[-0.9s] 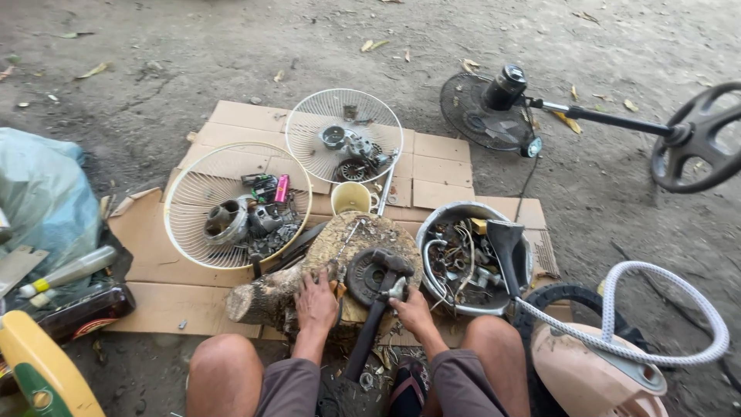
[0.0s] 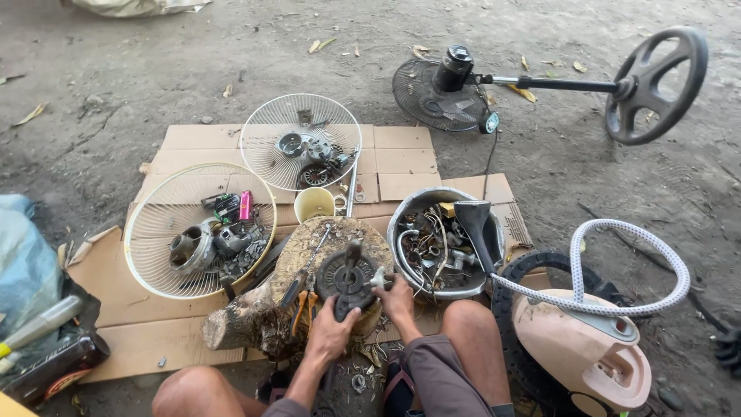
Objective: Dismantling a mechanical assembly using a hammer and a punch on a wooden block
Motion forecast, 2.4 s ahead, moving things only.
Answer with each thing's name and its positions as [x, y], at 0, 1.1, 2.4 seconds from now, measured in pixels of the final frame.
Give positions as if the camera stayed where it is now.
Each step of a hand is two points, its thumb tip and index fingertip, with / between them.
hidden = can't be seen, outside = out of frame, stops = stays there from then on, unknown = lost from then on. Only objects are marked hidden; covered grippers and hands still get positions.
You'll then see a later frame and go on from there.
black-handled hammer: [344, 301] [345, 305] [363, 293]
small whitish metal fitting: [380, 279] [364, 279] hidden
left hand: [357, 311]/[341, 296] [352, 320]/[345, 302] [369, 318]/[359, 295]
right hand: [375, 291]/[388, 276] [368, 290]/[372, 280] [361, 284]/[366, 281]

